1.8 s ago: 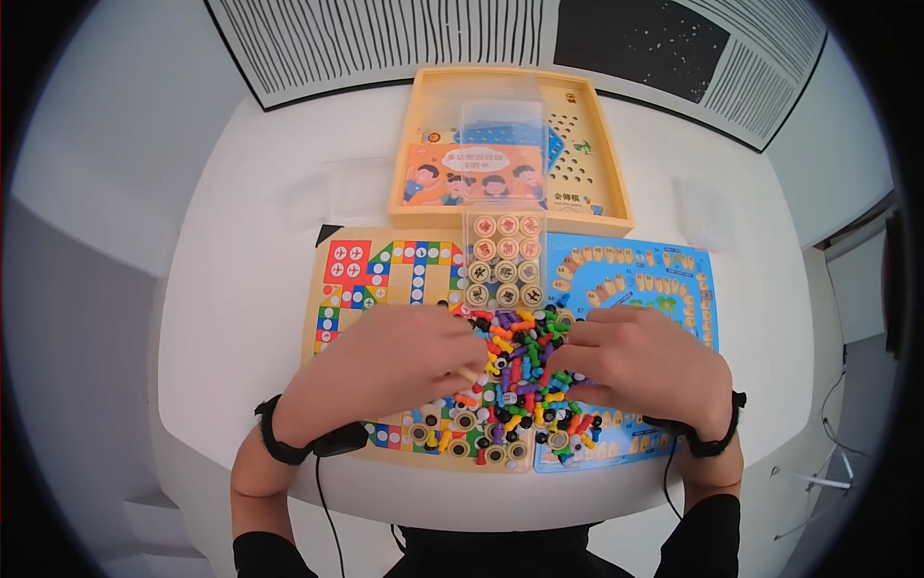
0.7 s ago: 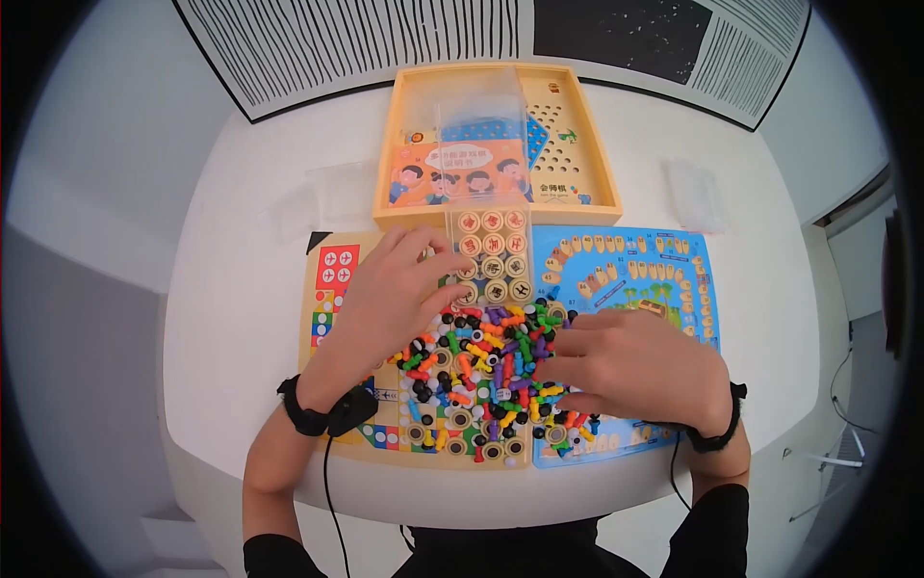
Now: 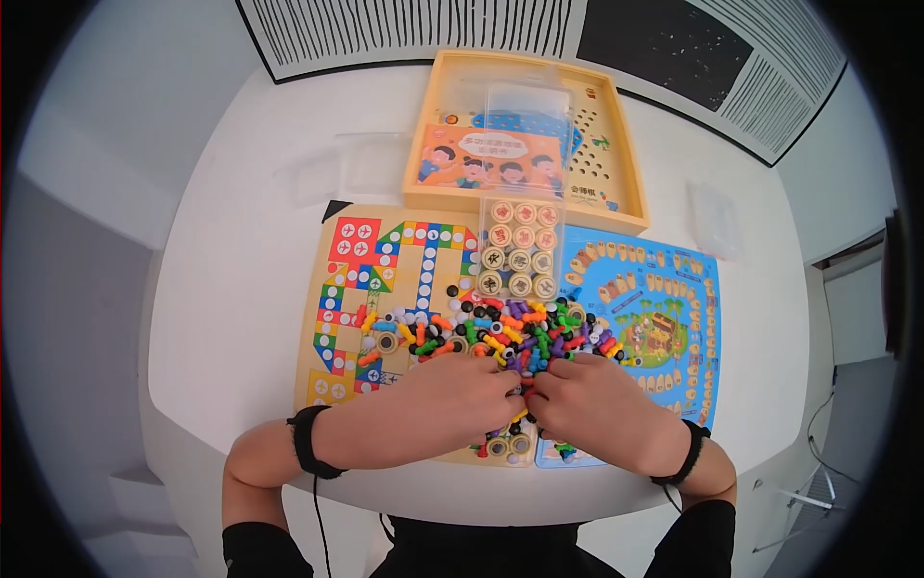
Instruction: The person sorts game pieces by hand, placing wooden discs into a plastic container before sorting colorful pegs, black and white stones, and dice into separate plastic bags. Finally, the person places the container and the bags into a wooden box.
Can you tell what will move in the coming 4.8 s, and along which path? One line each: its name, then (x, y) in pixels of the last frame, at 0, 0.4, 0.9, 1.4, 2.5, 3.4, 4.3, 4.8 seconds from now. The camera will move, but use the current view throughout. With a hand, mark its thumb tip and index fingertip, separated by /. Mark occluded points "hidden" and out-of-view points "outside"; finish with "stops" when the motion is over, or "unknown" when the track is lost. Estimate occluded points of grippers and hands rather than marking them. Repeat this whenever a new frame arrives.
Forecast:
wooden chess disc: hidden hidden (543, 406) (554, 258) (543, 263) stops
wooden chess disc: hidden hidden hidden hidden (487, 411) (497, 233) (502, 236) (542, 234)
left hand: (479, 439)/(496, 411) (483, 413)/(503, 402) (477, 409)/(487, 402) (478, 413)/(490, 393) (477, 412)/(489, 395) (505, 243)/(502, 224) (501, 244)/(506, 222) (543, 246)/(536, 232)
right hand: (556, 410)/(549, 406) (569, 410)/(562, 407) (565, 417)/(557, 412) (549, 282)/(554, 266) (597, 387)/(590, 364) (600, 373)/(589, 346) (586, 435)/(574, 427) (577, 433)/(567, 418)

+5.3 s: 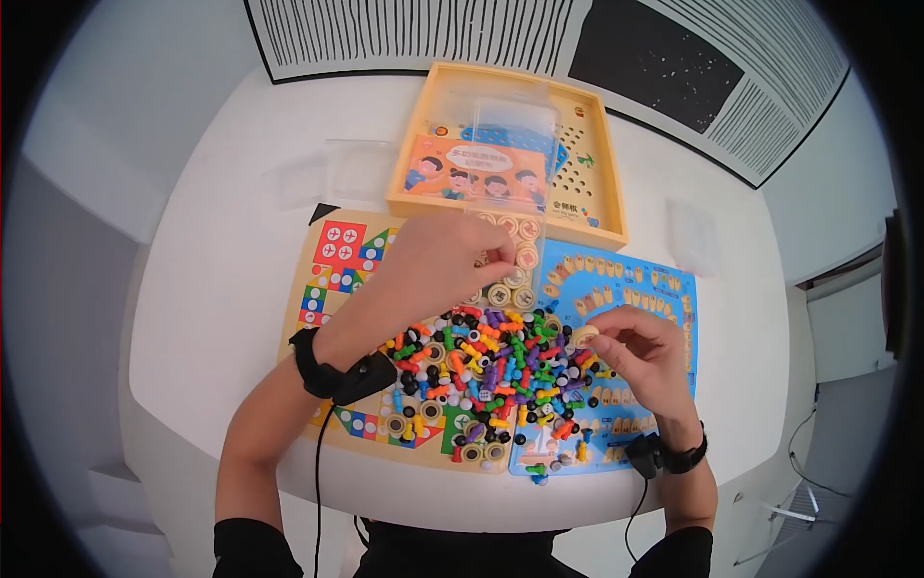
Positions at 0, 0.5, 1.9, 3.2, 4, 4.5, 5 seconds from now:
wooden chess disc: (508, 257) (482, 237) (484, 247) (484, 247) (484, 247) hidden hidden
wooden chess disc: (583, 337) (551, 252) (526, 275) hidden hidden hidden hidden
wooden chess disc: (432, 410) (432, 410) (429, 408) (524, 256) (553, 234) (555, 225) (538, 252)
wooden chess disc: hidden hidden hidden (347, 330) (378, 309) (496, 239) (480, 259)
left hand: (510, 269)/(504, 258) (477, 246)/(473, 239) (385, 365)/(391, 337) (341, 369)/(339, 339) (380, 307)/(386, 300) (502, 245)/(506, 232) (492, 272)/(492, 252)
right hand: (589, 351)/(584, 331) (561, 255)/(557, 250) (459, 416)/(435, 407) (532, 271)/(527, 252) (578, 247)/(578, 232) (589, 243)/(590, 226) (570, 259)/(568, 246)

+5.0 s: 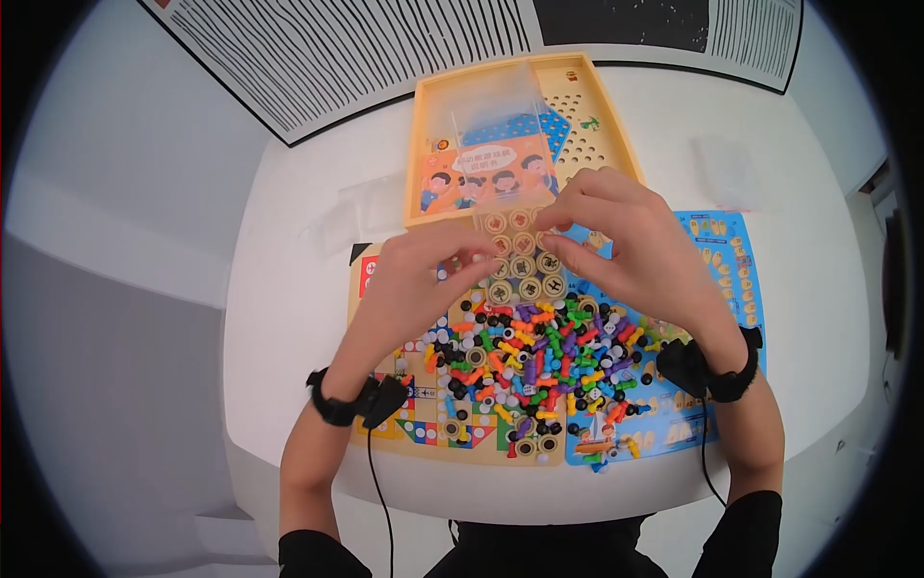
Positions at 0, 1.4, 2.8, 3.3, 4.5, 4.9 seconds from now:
wooden chess disc: (452, 428) (431, 356) (461, 196) (497, 233) (498, 247) (498, 247)
wooden chess disc: (525, 426) (481, 421) (499, 248) (495, 270) stops
wooden chess disc: (549, 444) (549, 444) (549, 444) (549, 444) (537, 432) (568, 366)
left hand: (494, 272)/(490, 253) (427, 362)/(425, 342) (450, 199)/(449, 190) (500, 247)/(494, 240) (511, 415)/(501, 408) (507, 418)/(514, 404)
right hand: (557, 242)/(553, 228) (500, 442)/(488, 430) (501, 271)/(498, 255) (574, 197)/(575, 186) (559, 438)/(522, 433) (563, 393)/(542, 375)

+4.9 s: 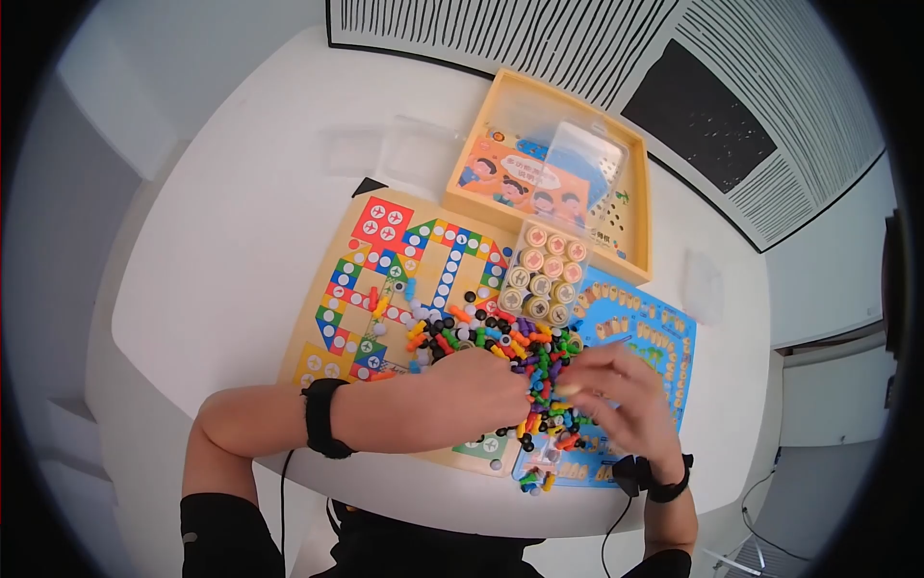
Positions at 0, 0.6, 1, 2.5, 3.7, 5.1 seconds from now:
wooden chess disc: (567, 389) (607, 293) (595, 292) (578, 252) (574, 273) (574, 273)
wooden chess disc: hidden (520, 411) (521, 360) (529, 246) (530, 294) (544, 283)
left hand: (475, 421)/(491, 409) (485, 426)/(484, 422) (501, 395)/(487, 383) (525, 245)/(516, 236) (537, 312)/(519, 291) (461, 368)/(478, 350)
right hand: (565, 411)/(558, 391) (613, 297)/(608, 281) (601, 294)/(598, 276) (586, 253)/(588, 237) (575, 450)/(568, 430) (592, 373)/(591, 359)

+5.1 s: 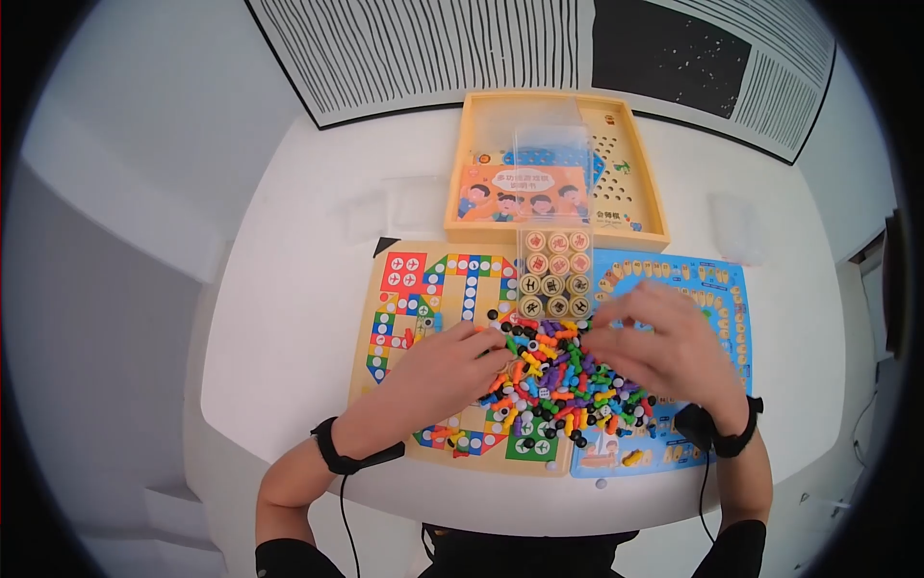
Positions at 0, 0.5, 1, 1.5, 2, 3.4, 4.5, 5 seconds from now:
wooden chess disc: (501, 351) (506, 339) (526, 308) hidden hidden hidden hidden hidden
wooden chess disc: hidden hidden hidden hidden (606, 330) (555, 249) (629, 247) (617, 255)
left hand: (495, 381)/(506, 361) (498, 354)/(500, 346) (519, 339)/(532, 324) (490, 360)/(500, 334) (491, 346)/(506, 314) (497, 346)/(498, 328) (481, 324)/(477, 319) (472, 333)/(477, 321)
right hand: (606, 357)/(595, 345) (584, 309)/(575, 281) (576, 299)/(570, 280) (572, 297)/(572, 280) (621, 340)/(615, 322) (551, 256)/(547, 244) (616, 250)/(609, 235) (605, 259)/(598, 242)

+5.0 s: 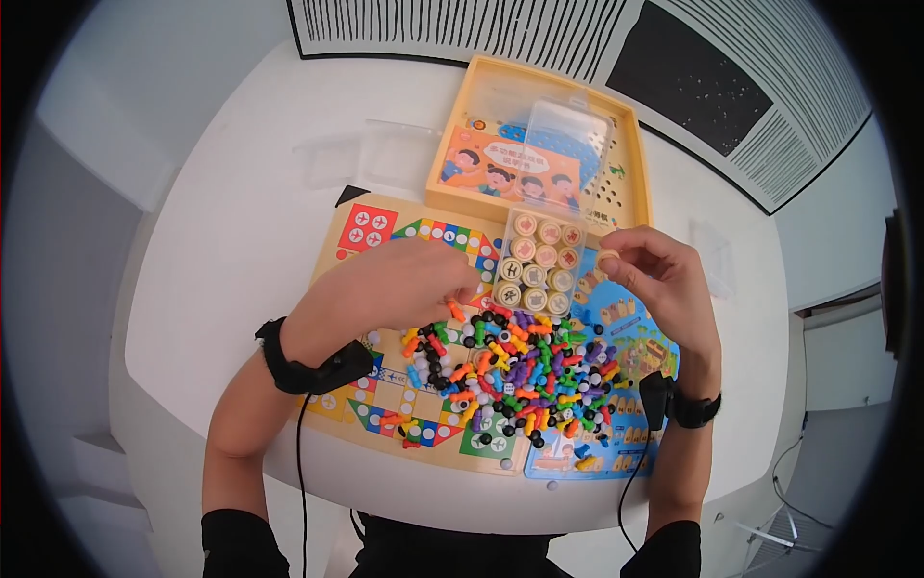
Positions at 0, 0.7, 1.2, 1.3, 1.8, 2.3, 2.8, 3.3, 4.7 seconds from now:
wooden chess disc: (608, 259) (554, 223) (570, 235) stops
left hand: (440, 313)/(447, 300) (441, 315)/(452, 296) (453, 327)/(458, 310) (475, 341)/(483, 323) (475, 372)/(487, 356) (493, 375)/(503, 360) (489, 375)/(498, 355) (492, 385)/(508, 362) (514, 271)/(520, 252)
right hand: (606, 262)/(599, 243) (555, 220)/(551, 204) (590, 378)/(581, 353) (608, 362)/(601, 337) (583, 370)/(577, 352) (555, 369)/(542, 352) (594, 354)/(590, 342) (561, 347)/(559, 321) (563, 310)/(564, 293)

